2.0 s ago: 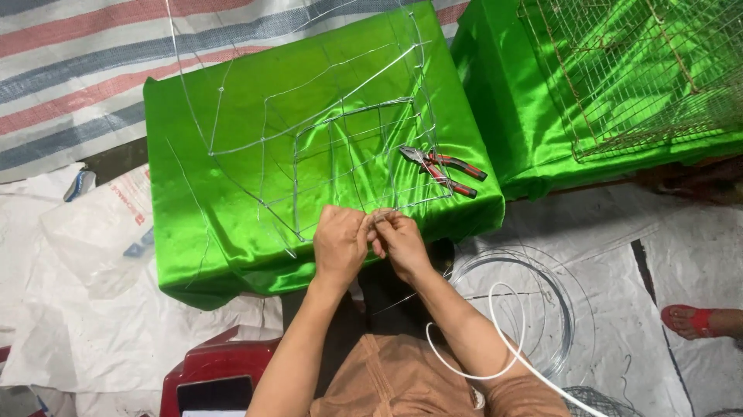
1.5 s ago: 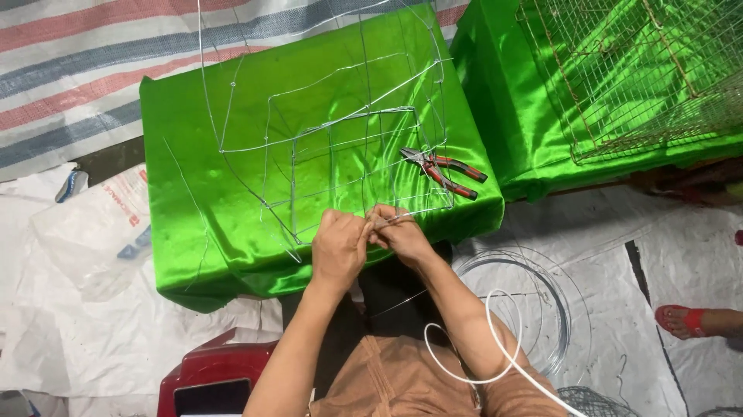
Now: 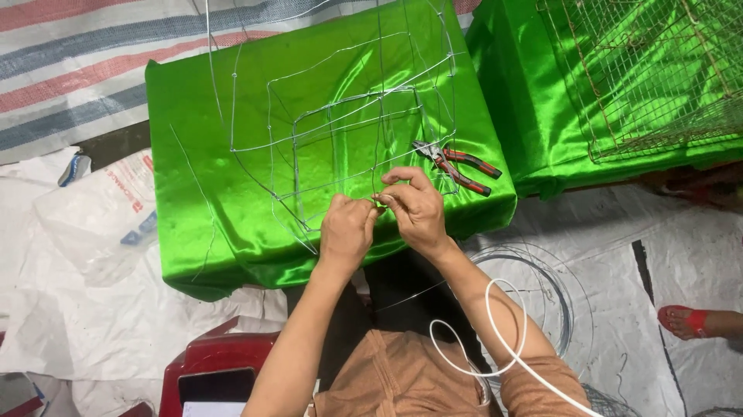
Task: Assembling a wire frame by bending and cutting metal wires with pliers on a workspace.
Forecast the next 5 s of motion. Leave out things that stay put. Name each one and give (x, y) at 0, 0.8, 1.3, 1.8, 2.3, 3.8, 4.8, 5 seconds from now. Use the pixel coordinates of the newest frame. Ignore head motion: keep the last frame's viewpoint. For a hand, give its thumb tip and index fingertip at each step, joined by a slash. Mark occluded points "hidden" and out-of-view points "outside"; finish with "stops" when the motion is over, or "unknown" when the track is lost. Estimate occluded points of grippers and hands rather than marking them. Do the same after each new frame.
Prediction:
silver wire cage frame: (346, 130) (357, 130) (355, 135) (368, 129) (369, 132) (351, 131) (364, 134) (363, 135)
left hand: (377, 211)/(370, 217) (389, 215)/(392, 218) (389, 211)/(395, 221) (395, 212)/(393, 213) (393, 219)/(386, 227) (386, 217)/(381, 226) (390, 226)/(377, 240) (392, 226)/(379, 240)
right hand: (381, 193)/(381, 198) (396, 225)/(393, 219) (390, 253)/(395, 258) (403, 220)/(404, 208) (394, 237)/(404, 224) (390, 221)/(396, 206) (381, 222)/(388, 216) (384, 225)/(394, 223)

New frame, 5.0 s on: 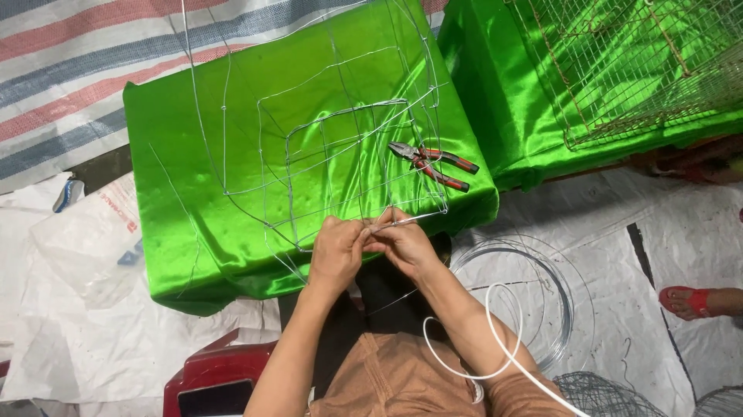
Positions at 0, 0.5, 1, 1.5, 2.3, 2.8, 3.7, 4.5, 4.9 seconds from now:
silver wire cage frame: (337, 141) (333, 140) (325, 132) (323, 128) (324, 146) (320, 153) (295, 119) (288, 104) (287, 104)
left hand: (372, 229)/(361, 244) (370, 229)/(361, 241) (362, 223)/(359, 218) (347, 209)/(347, 223) (363, 238)/(355, 246) (365, 247)/(355, 253) (267, 246)/(253, 234) (260, 189)/(269, 185) (273, 186)/(280, 185)
right hand: (367, 228)/(378, 226) (366, 226)/(370, 219) (361, 231)/(366, 213) (349, 216)/(340, 203) (372, 234)/(360, 233) (348, 221)/(352, 233) (365, 197)/(381, 176) (323, 182)/(341, 184) (339, 182)/(348, 162)

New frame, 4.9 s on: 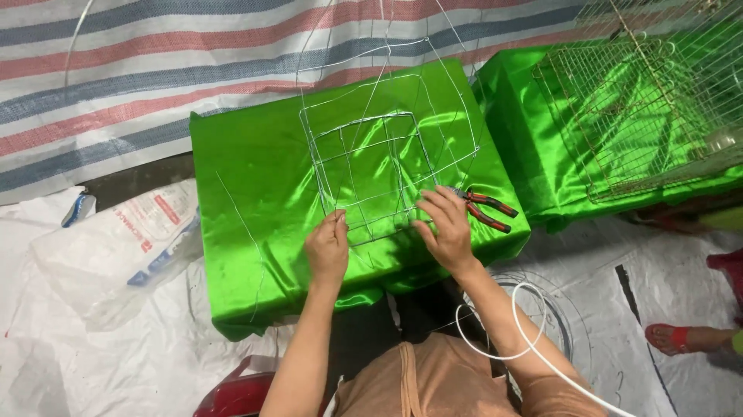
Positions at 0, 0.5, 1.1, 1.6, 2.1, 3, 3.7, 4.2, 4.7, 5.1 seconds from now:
silver wire cage frame: (377, 151) (382, 144) (383, 141) (389, 143) (394, 137) (375, 145) stops
red and black pliers: (478, 205) (478, 205) (478, 205) (478, 205) (478, 205) (478, 203) (516, 229) (419, 258) (384, 252) (386, 249)
left hand: (343, 218)/(346, 217) (341, 222)/(344, 218) (344, 215)/(359, 233) (335, 230)/(349, 235) (336, 278)/(340, 278) (376, 213)/(373, 217) (372, 205)/(370, 214) stops
right hand: (413, 219)/(420, 202) (371, 192)/(371, 152) (352, 182)/(350, 177) (405, 198)/(409, 195) (388, 194)/(403, 200) (468, 208)/(472, 202) (527, 230)/(505, 220) (433, 290)/(421, 267) (397, 285)/(379, 258) (400, 283)/(387, 259)

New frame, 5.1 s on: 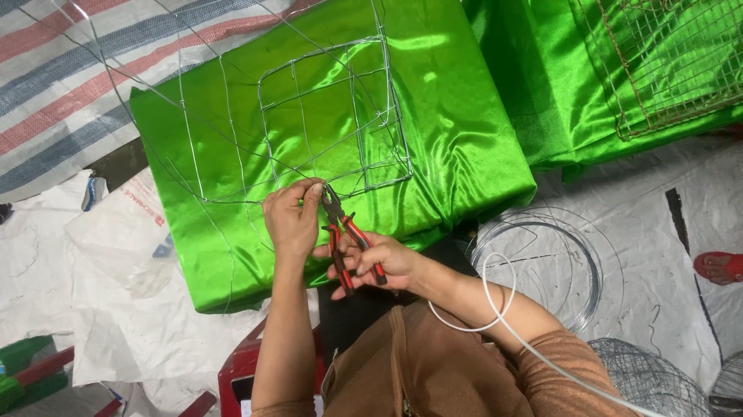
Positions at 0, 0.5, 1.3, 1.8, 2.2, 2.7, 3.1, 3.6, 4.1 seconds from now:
red and black pliers: (345, 236) (350, 236) (592, 249) (528, 218) (481, 194) (365, 173) stops
right hand: (361, 274)/(343, 249) (359, 272)/(357, 257) (581, 284)/(573, 252) unknown

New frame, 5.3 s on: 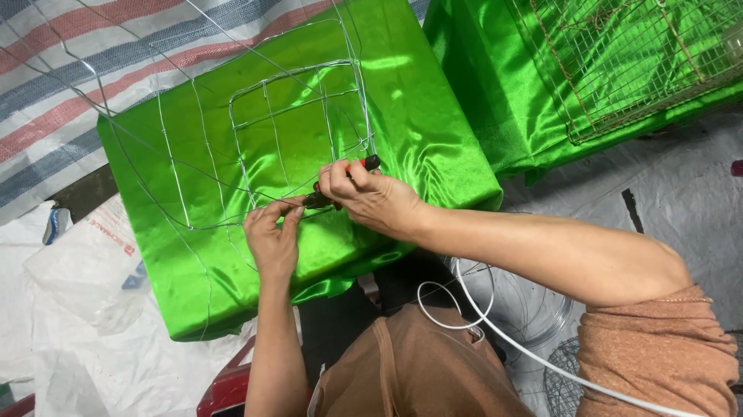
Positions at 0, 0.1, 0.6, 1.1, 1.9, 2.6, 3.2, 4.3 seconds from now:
silver wire cage frame: (276, 127) (278, 127) (276, 126) (276, 128) (275, 134) (281, 141) stops
red and black pliers: (339, 185) (339, 184) (337, 184) (340, 184) (350, 193) (434, 143) stops
left hand: (301, 205)/(301, 207) (300, 204)/(301, 206) (297, 202)/(300, 205) (297, 200)/(301, 202) (299, 198)/(303, 199) (204, 239)/(138, 234) (210, 224)/(195, 199) (193, 220)/(189, 196)
right hand: (382, 172)/(347, 172) (382, 172)/(346, 171) (370, 174)/(334, 165) (358, 179)/(329, 165) (369, 190)/(358, 176) (427, 163)/(439, 149) (361, 116)/(349, 132) (375, 120)/(366, 123)

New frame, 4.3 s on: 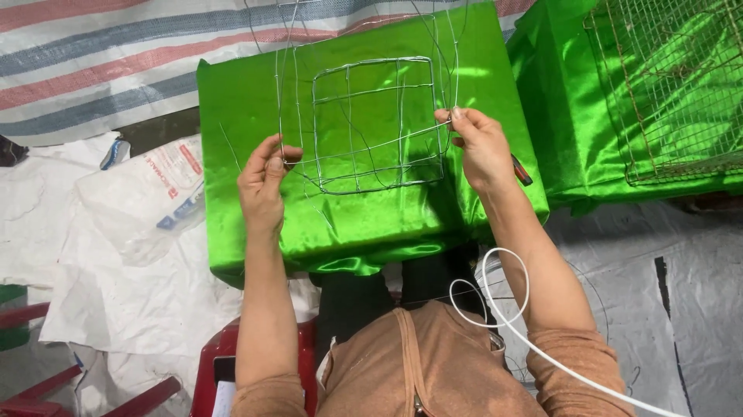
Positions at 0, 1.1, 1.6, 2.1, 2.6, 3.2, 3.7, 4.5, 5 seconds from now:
silver wire cage frame: (369, 110) (366, 106) (371, 102) (376, 100) (376, 99) (376, 100) (377, 102) (382, 101) (371, 93)
left hand: (276, 158)/(279, 137) (284, 162)/(300, 153) (311, 168)/(323, 181) (318, 159)/(332, 171) (314, 158)/(325, 174) (308, 151)/(323, 169) (303, 156)/(324, 164) (288, 145)/(231, 109) (351, 115)/(285, 54)
right hand: (455, 111)/(445, 113) (334, 190)/(320, 183) (298, 166)/(300, 147) (308, 150)/(301, 144) (297, 144)/(289, 134) (300, 133)/(299, 134) (339, 151)/(342, 132) (465, 97)/(475, 66) (379, 115)/(420, 27)

